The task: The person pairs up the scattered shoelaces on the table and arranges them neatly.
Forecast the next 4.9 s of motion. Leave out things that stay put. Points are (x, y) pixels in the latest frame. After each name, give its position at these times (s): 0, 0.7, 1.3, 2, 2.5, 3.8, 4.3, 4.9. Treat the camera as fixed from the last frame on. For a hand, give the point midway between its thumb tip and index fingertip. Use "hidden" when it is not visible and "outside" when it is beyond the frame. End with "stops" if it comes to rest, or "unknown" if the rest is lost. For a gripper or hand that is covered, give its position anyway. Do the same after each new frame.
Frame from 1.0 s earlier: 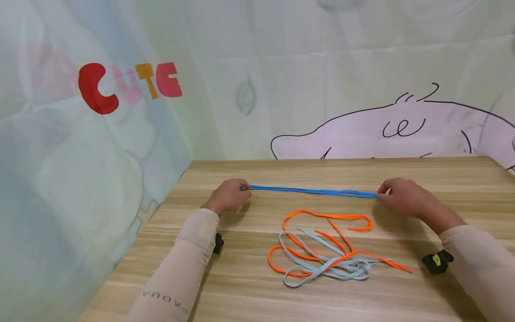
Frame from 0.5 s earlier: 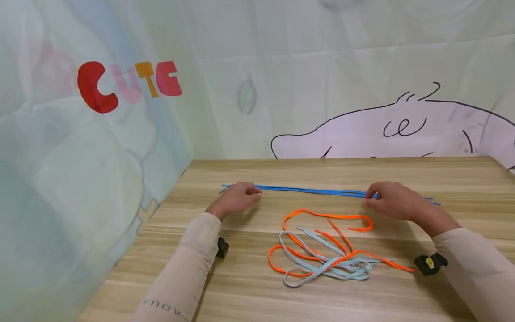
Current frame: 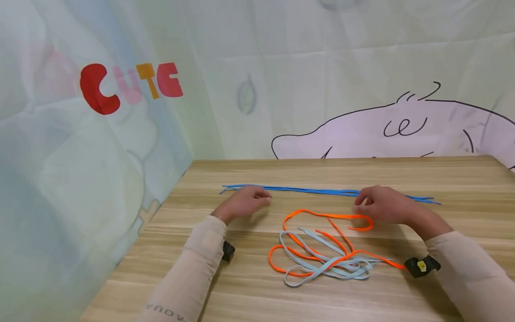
orange shoelace: (300, 211) (302, 211) (302, 211) (305, 212) (304, 214) (302, 220) (303, 206) (295, 202)
left hand: (261, 198) (278, 204) (283, 210) (289, 220) (289, 228) (283, 233) (285, 212) (279, 189)
right hand: (343, 208) (342, 210) (339, 215) (336, 224) (331, 230) (326, 238) (324, 226) (324, 219)

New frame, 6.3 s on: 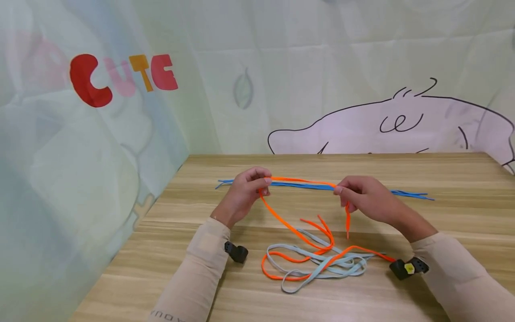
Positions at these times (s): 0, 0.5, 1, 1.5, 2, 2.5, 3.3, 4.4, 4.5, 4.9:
orange shoelace: (280, 179) (282, 177) (281, 173) (280, 172) (284, 170) (290, 171) (289, 176) (293, 190) (294, 187) (296, 187)
left hand: (262, 178) (257, 173) (245, 167) (237, 165) (231, 164) (226, 164) (226, 170) (217, 175) stops
right hand: (325, 194) (327, 191) (329, 189) (330, 189) (334, 185) (340, 182) (349, 186) (363, 189) (365, 190) (371, 190)

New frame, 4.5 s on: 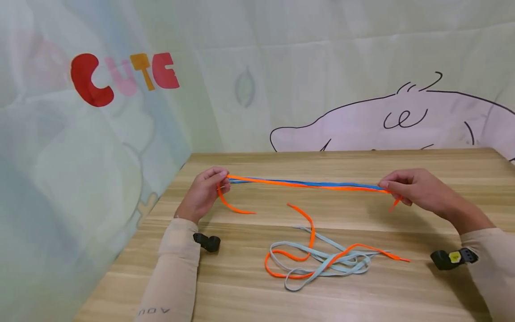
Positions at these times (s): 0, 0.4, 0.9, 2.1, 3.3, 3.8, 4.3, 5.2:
orange shoelace: (297, 185) (295, 184) (298, 188) (308, 200) (310, 204) (310, 206) (319, 203) (319, 203)
left hand: (219, 173) (218, 174) (220, 178) (219, 184) (215, 194) (215, 193) (220, 186) (268, 200)
right hand: (369, 187) (375, 187) (379, 192) unknown

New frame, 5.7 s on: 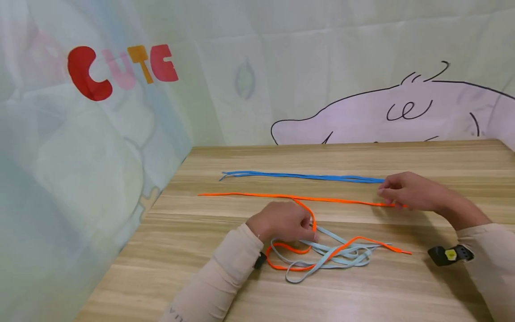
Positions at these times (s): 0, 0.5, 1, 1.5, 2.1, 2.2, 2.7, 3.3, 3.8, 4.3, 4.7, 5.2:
orange shoelace: (269, 260) (269, 265) (268, 262) (277, 257) (280, 255) (280, 255) (281, 254) (287, 250) (294, 230) (288, 216) (288, 206) (293, 191)
tangled pale blue shoelaces: (326, 256) (326, 256) (326, 258) (324, 260) (325, 259) (325, 260) (325, 260) (325, 262) (321, 255) (318, 250) (318, 248) (313, 244)
left hand: (297, 233) (289, 242) (297, 237) (306, 217) (310, 213) (310, 212) (307, 211) (305, 231) (289, 197) (281, 196) stops
right hand: (366, 194) (364, 197) (351, 201) (334, 211) (319, 216) (320, 217) (323, 212) (334, 198) (346, 181) (354, 174) (361, 169) (368, 167)

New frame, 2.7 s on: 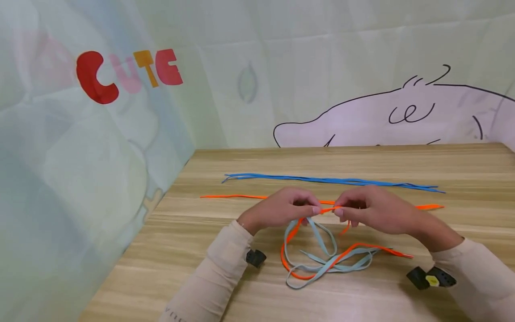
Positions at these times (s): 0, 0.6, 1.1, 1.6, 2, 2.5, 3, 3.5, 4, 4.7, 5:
orange shoelace: (283, 256) (289, 252) (296, 232) (290, 218) (289, 207) (295, 193) (300, 185) (310, 191) (319, 179) (323, 166) (320, 165)
tangled pale blue shoelaces: (327, 262) (327, 263) (322, 256) (319, 251) (320, 249) (314, 246) (308, 244) (304, 250) stops
left hand: (309, 212) (306, 232) (291, 199) (283, 198) (285, 201) (283, 198) (280, 193) (290, 201) (277, 191) (248, 173) (243, 168)
right hand: (325, 214) (336, 200) (348, 183) (355, 176) (362, 171) (370, 170) (376, 167) (379, 169) stops

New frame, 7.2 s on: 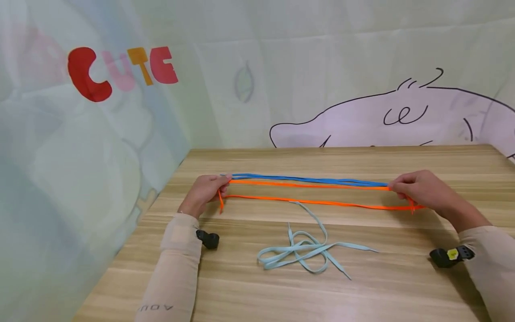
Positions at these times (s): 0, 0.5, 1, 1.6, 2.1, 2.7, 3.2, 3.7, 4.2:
orange shoelace: (309, 186) (310, 189) (309, 193) (310, 197) stops
left hand: (222, 182) (217, 185) (213, 187) (211, 187) (211, 187) (210, 188) (210, 186) (216, 181) (232, 185)
right hand: (379, 190) (382, 191) (386, 194) (384, 196) (385, 198) (385, 200) (385, 198) (374, 189) (365, 189)

